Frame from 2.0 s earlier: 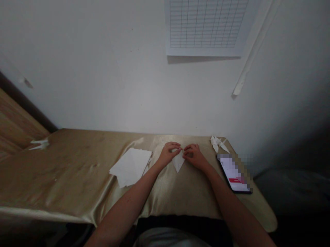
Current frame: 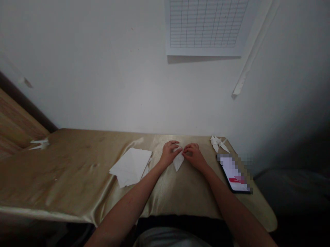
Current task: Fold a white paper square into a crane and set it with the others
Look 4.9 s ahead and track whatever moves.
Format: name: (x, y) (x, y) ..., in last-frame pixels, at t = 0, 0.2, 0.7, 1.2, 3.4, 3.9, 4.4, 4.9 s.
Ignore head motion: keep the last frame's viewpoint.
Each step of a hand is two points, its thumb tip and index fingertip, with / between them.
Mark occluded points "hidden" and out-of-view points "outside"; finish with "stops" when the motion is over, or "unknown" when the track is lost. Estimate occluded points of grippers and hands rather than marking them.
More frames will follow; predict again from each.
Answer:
partly folded white origami paper: (178, 159) (178, 159) (178, 158) (179, 159) (183, 154) (182, 154) stops
left hand: (181, 149)/(181, 150) (181, 148)/(181, 148) (180, 148)/(181, 148) (181, 149)/(182, 149) (177, 154)/(178, 153) stops

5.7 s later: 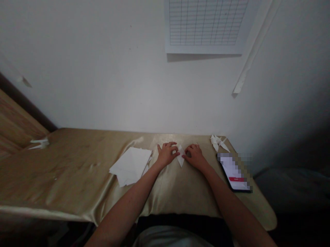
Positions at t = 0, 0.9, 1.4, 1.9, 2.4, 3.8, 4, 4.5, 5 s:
right hand: (183, 156)/(185, 153) (179, 159)/(184, 152) (180, 167)/(184, 153) (184, 151)/(184, 152) (185, 152)/(184, 150) (186, 148)/(185, 150) (186, 147)/(186, 148) (190, 144)/(186, 146) (189, 145)/(189, 147)

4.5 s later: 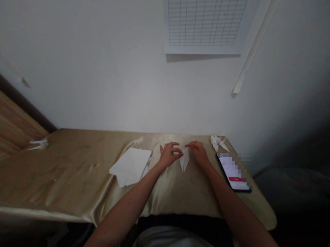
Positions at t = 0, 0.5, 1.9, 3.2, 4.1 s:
right hand: (190, 144)/(186, 147) (189, 146)/(188, 147) (185, 153)/(185, 152) stops

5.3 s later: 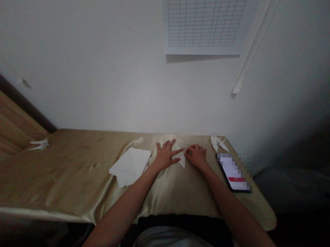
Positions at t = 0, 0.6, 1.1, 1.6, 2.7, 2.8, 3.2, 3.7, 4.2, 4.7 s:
left hand: (180, 160)/(183, 149) (181, 160)/(184, 152) (182, 161)/(181, 150) (181, 161)/(177, 146) (177, 156)/(177, 151) (177, 157)/(177, 151) (180, 162)/(177, 151) (183, 170)/(177, 150) (178, 159)/(180, 151) (177, 156)/(178, 152)
right hand: (185, 154)/(186, 154) (186, 154)/(187, 154) (186, 154)/(187, 154) (186, 155)/(187, 154) (184, 156)/(182, 154) (184, 156)/(182, 153) (184, 159)/(182, 154) (184, 167)/(182, 153) (187, 161)/(183, 153) (186, 158)/(183, 154)

